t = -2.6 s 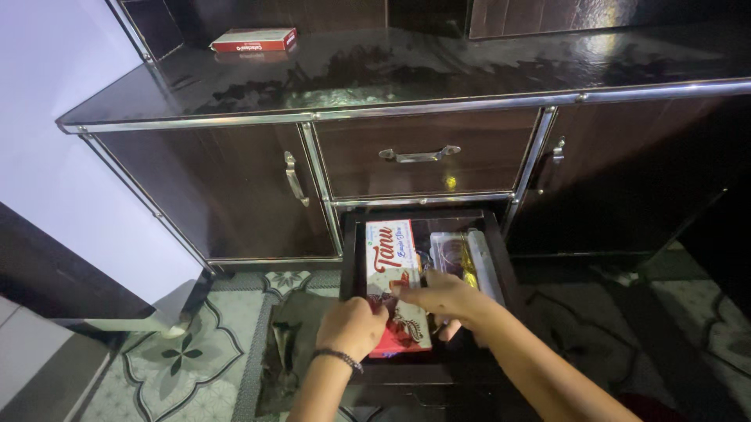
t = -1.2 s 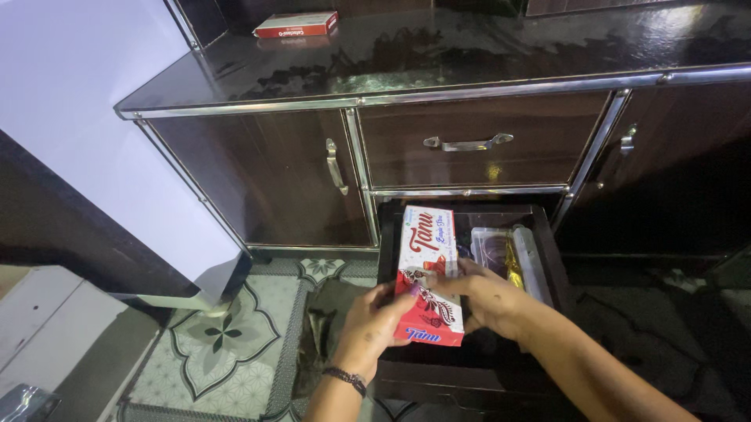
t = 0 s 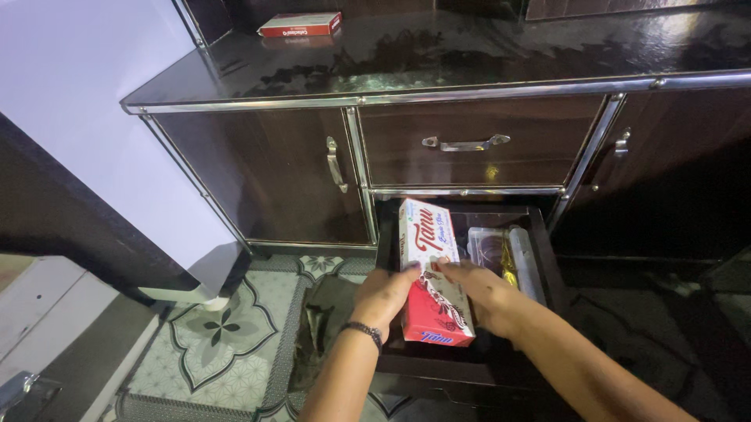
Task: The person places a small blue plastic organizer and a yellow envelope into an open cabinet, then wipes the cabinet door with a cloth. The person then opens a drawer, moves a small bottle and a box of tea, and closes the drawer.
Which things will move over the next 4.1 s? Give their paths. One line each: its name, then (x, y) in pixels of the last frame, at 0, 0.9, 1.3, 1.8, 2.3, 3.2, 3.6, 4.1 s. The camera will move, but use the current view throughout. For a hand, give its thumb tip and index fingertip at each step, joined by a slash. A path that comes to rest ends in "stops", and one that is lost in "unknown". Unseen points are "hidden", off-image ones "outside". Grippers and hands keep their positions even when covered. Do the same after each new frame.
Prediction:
red and white Tanu box: (433, 272) (446, 278) (431, 264) (431, 272) (430, 274) (423, 272) (417, 273) (423, 255)
left hand: (416, 267)/(401, 280) (440, 260)/(430, 244) (417, 197)/(404, 179) (413, 199)/(406, 190) (405, 191)/(407, 198) (388, 189)/(391, 195) (378, 192)/(380, 197) (402, 203)/(405, 230)
right hand: (440, 262)/(429, 272) (468, 229)/(455, 239) (448, 207)/(446, 203) (448, 184)/(437, 192) (442, 186)/(442, 189) (446, 178)/(434, 185) (421, 207)/(413, 207) (427, 225)/(433, 221)

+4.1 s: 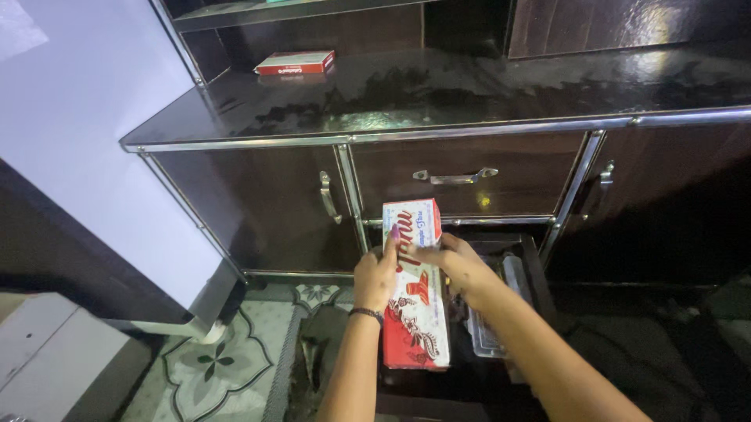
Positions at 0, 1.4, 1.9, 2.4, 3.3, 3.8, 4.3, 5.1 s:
red and white Tanu box: (414, 284) (412, 331) (419, 330) (418, 326) (409, 352) (399, 343) stops
dark wooden drawer: (467, 326) (467, 326) (467, 326) (467, 326) (467, 326) (467, 326) (451, 327) (449, 301)
left hand: (393, 233)/(396, 258) (401, 265)/(388, 265) (407, 291)/(399, 269) (443, 351)/(418, 287) (434, 381)/(418, 298) (418, 369)/(421, 309) (453, 381)/(443, 349) (446, 355)/(439, 330)
right hand: (417, 255)/(424, 249) (419, 311)/(432, 299) (421, 310)/(420, 312) (430, 305)/(432, 295) (448, 365)/(445, 361) (441, 363)/(451, 352) outside/(474, 389) (468, 369)/(461, 332)

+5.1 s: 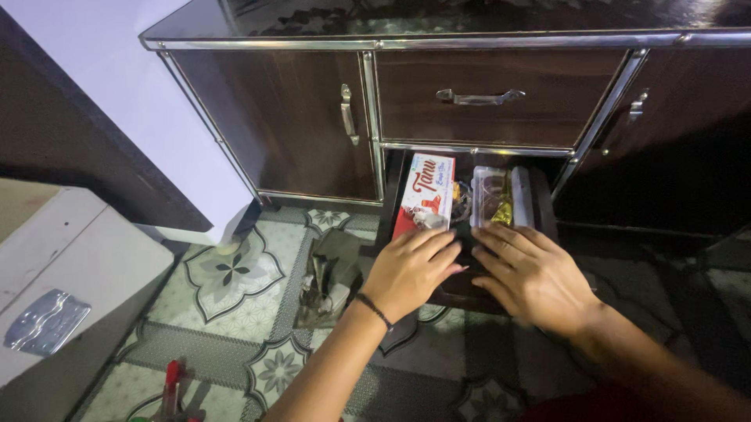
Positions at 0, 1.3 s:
dark wooden drawer: (467, 220) (468, 187)
left hand: (458, 270)/(454, 247) (458, 203)/(437, 151)
right hand: (479, 282)/(476, 249) (493, 220)/(467, 183)

